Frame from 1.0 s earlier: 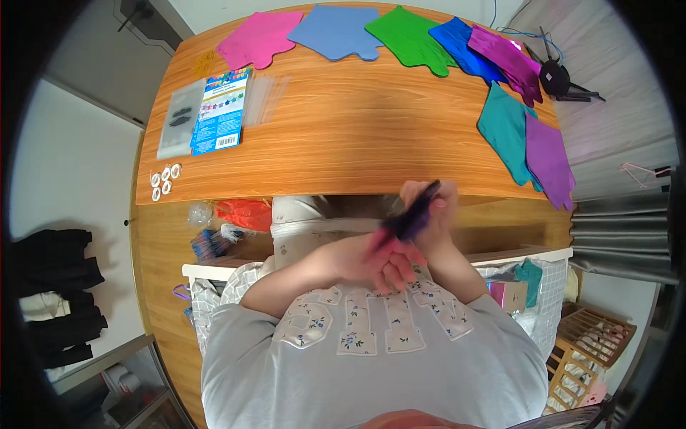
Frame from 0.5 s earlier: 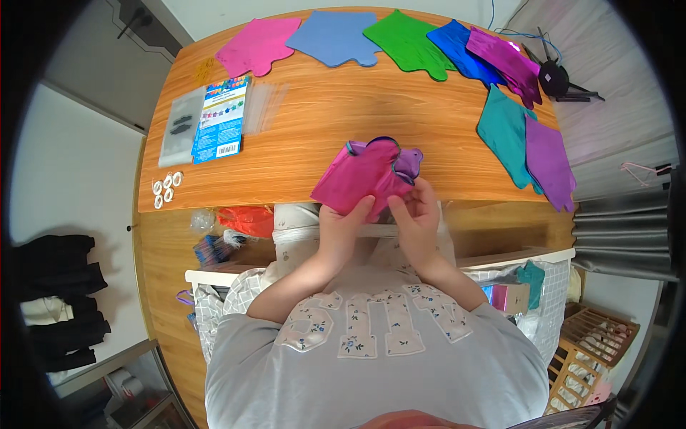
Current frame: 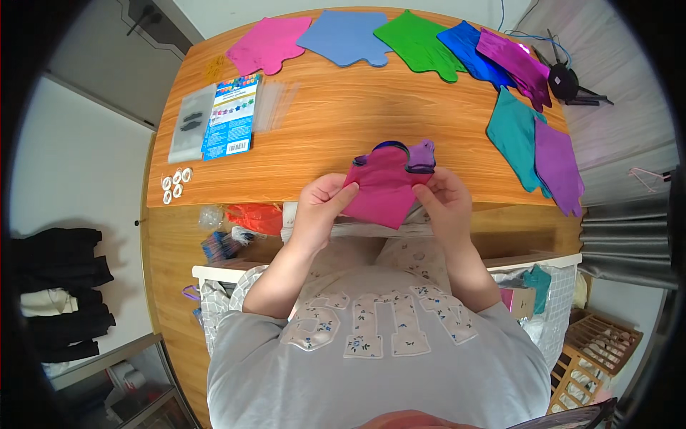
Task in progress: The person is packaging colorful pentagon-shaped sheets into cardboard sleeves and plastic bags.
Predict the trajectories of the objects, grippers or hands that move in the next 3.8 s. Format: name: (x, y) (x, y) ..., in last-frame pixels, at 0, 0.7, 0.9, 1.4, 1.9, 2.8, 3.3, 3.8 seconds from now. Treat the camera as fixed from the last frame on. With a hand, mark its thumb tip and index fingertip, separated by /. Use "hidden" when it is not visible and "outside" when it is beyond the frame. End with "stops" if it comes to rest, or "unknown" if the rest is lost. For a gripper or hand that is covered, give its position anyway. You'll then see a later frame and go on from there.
folded stack of magenta foil sheets: (388, 184) (374, 186) (372, 185) (375, 188) (375, 186) (378, 196) (382, 199) (387, 206)
left hand: (350, 190)/(356, 175) (340, 175)/(355, 166) (338, 174)/(353, 164) (342, 180)/(356, 167) (345, 180)/(357, 168) (348, 199)/(348, 191) (345, 198)/(347, 189) (349, 206)/(350, 197)
right hand: (413, 188)/(419, 172) (399, 200)/(402, 179) (401, 196)/(403, 178) (406, 190)/(404, 175) (403, 196)/(410, 169) (408, 192)/(403, 175) (411, 192)/(408, 178) (417, 196)/(416, 183)

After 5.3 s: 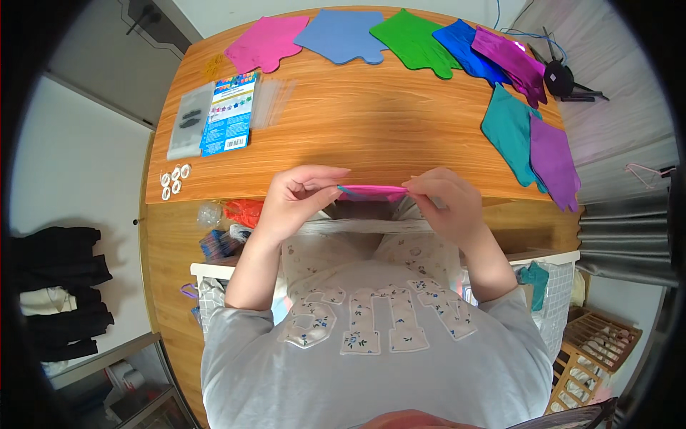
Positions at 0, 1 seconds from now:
folded stack of magenta foil sheets: (373, 193) (387, 164)
left hand: (332, 193)/(340, 175) (343, 190)/(360, 177)

